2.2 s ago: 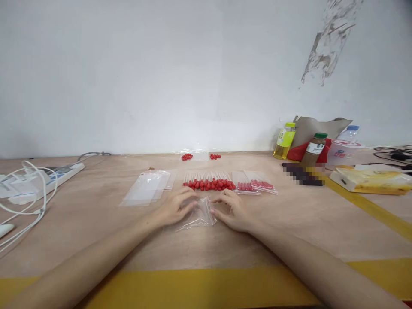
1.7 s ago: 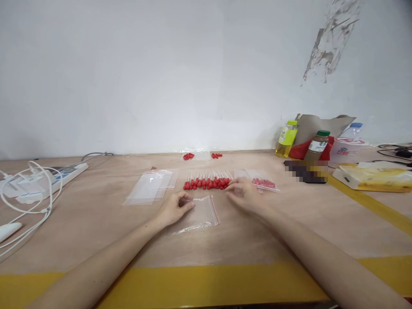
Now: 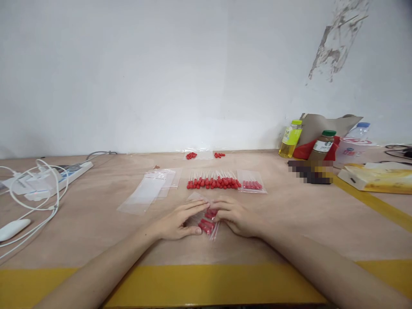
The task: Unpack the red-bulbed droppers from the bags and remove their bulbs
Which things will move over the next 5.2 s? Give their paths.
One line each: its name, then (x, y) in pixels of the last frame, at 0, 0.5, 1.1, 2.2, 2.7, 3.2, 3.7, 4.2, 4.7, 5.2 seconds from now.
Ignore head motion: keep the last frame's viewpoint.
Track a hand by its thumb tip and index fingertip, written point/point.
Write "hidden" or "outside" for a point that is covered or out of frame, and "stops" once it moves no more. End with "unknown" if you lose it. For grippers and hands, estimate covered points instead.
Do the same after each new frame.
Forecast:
clear zip bag: (204, 220) (204, 221) (200, 224) (199, 224) (200, 221) (204, 218) (202, 212) (207, 212) stops
left hand: (201, 231)/(211, 207) (209, 217)/(215, 209) (217, 206)/(220, 211) (213, 203)/(215, 209) (212, 200)/(215, 205) (217, 208)/(217, 213) (211, 200)/(214, 206) (206, 228)/(211, 199) (207, 221)/(210, 197) (207, 221)/(210, 202)
right hand: (223, 217)/(214, 221) (220, 214)/(224, 216) (218, 211)/(220, 215) (225, 211)/(222, 213) (224, 214)/(220, 209) (226, 209)/(222, 215) (227, 214)/(225, 218) (219, 216)/(216, 208) (213, 215)/(217, 204) (218, 211)/(220, 206)

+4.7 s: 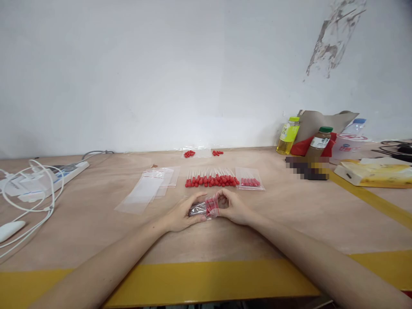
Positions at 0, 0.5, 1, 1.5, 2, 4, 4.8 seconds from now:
bunch of red-bulbed droppers: hidden hidden (217, 208) (217, 208) (225, 199) hidden (183, 179)
right hand: (212, 212)/(215, 201) (217, 208)/(218, 203) (218, 199)/(220, 199) (221, 217)/(216, 208) (230, 201)/(227, 196) (229, 195)/(223, 194) (215, 210)/(212, 204)

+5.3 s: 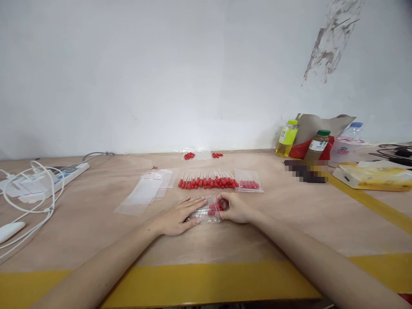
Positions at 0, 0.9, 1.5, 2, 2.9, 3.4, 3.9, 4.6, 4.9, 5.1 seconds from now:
clear zip bag: (203, 211) (203, 208) (200, 210) (200, 210) (200, 210) (200, 210) (202, 211) (149, 180) (153, 185) (141, 192)
clear zip bag: (248, 180) (248, 180) (248, 180) (248, 180) (248, 180) (248, 180) (242, 180) (233, 181) (210, 215) (207, 212)
bunch of red-bulbed droppers: (212, 209) (241, 182) (202, 199) (184, 178) (183, 182) (182, 182) stops
left hand: (201, 221)/(209, 202) (199, 218)/(206, 202) (208, 189)/(207, 196) (194, 174)/(191, 178) (187, 179)/(180, 179) (190, 183)/(187, 186) (204, 210)/(199, 205) (153, 177)/(146, 182) (155, 179)/(148, 171) (194, 211)/(200, 201)
right hand: (216, 217)/(217, 208) (243, 180)/(243, 179) (217, 209)/(202, 196) (232, 203)/(222, 195) (233, 200)/(226, 196) (240, 188)/(238, 189) unknown

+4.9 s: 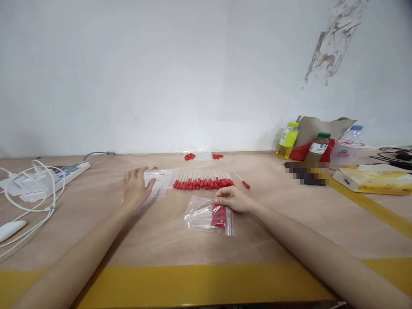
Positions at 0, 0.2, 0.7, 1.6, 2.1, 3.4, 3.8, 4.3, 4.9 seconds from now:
clear zip bag: (153, 185) (141, 192) stops
clear zip bag: (210, 216) (207, 214) (210, 207) (203, 205) (204, 216) (206, 208) stops
red-bulbed dropper: (243, 182) (241, 182) (236, 182) stops
left hand: (156, 180)/(149, 171) (194, 213)/(201, 203) (213, 225)/(219, 206) (220, 208)/(227, 198) (218, 202)/(221, 206) (209, 204)/(214, 204) (207, 214)/(215, 198) stops
right hand: (214, 200)/(217, 202) (233, 178)/(235, 178) (235, 179)/(236, 183) (220, 208)/(226, 213) (218, 211)/(224, 215) (226, 212)/(227, 212) (221, 206)/(216, 199) (220, 219)/(221, 205) (224, 214)/(222, 204)

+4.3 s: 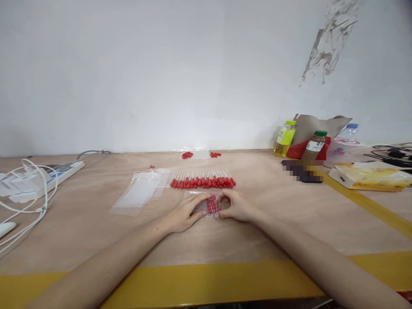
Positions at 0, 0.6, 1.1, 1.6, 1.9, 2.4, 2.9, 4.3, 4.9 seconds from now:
bunch of red-bulbed droppers: hidden (218, 204) (226, 202) (256, 165) (239, 180) stops
bunch of red-bulbed droppers: hidden hidden (208, 201) (210, 202) (210, 202) (210, 201) (210, 202) (214, 206) (215, 206)
right hand: (218, 217)/(218, 203) (222, 213)/(219, 202) (226, 212)/(224, 205) (259, 167)/(258, 165) (237, 182)/(232, 179) (234, 190)/(236, 176) (234, 190)/(239, 174) (217, 217)/(214, 202) (219, 216)/(217, 202)

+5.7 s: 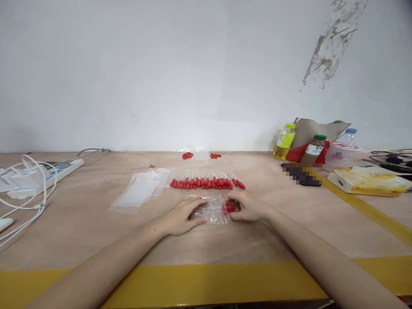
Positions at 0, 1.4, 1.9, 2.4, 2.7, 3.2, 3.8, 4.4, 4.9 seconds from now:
clear zip bag: (210, 210) (203, 204) (198, 212) (185, 204) (148, 181) (135, 192) stops
bunch of red-bulbed droppers: (226, 209) (236, 175) (244, 182) stops
red-bulbed dropper: hidden hidden hidden hidden hidden hidden (195, 180) (204, 202) (207, 203)
left hand: (206, 220)/(211, 201) (207, 214)/(210, 201) (195, 202)/(190, 198) (185, 198)/(185, 194) (144, 177)/(143, 172) (161, 177)/(161, 177) (198, 179)/(200, 179) (200, 203)/(205, 203) (207, 207)/(210, 202)
right hand: (232, 215)/(227, 209) (232, 176)/(232, 176) (243, 169)/(242, 175) (241, 179)/(239, 181) (239, 180)/(239, 181) (239, 180)/(241, 179) (238, 182)/(239, 178) (220, 204)/(214, 190) (213, 206)/(212, 205)

